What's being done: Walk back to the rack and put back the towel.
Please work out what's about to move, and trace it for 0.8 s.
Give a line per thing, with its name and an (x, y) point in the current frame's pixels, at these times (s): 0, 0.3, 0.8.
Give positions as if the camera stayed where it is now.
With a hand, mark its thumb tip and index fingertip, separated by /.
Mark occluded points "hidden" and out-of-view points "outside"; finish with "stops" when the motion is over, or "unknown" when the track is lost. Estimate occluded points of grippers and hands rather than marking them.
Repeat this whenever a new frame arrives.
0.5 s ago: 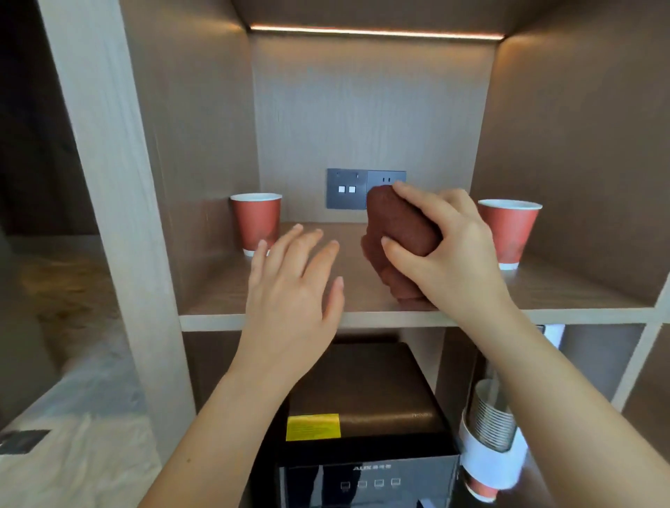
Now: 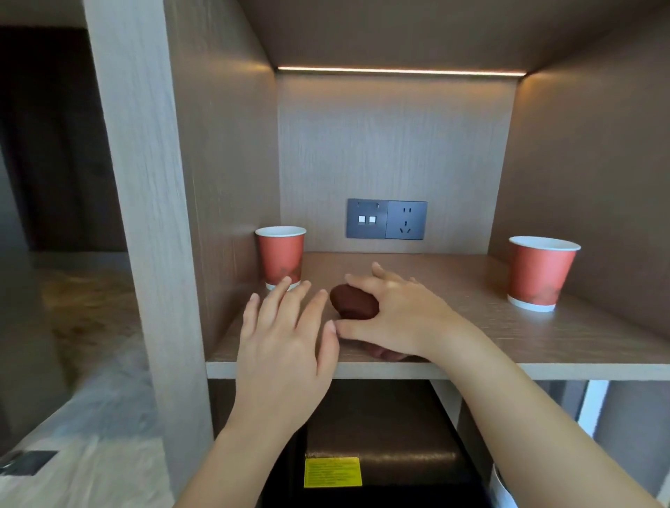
dark reddish-brown towel: (364, 311) (373, 310) (300, 310)
left hand: (327, 319)/(321, 299) (316, 331)/(310, 308) (254, 345)/(250, 297)
right hand: (327, 322)/(339, 271) (352, 324)/(360, 254) (279, 337)/(298, 264)

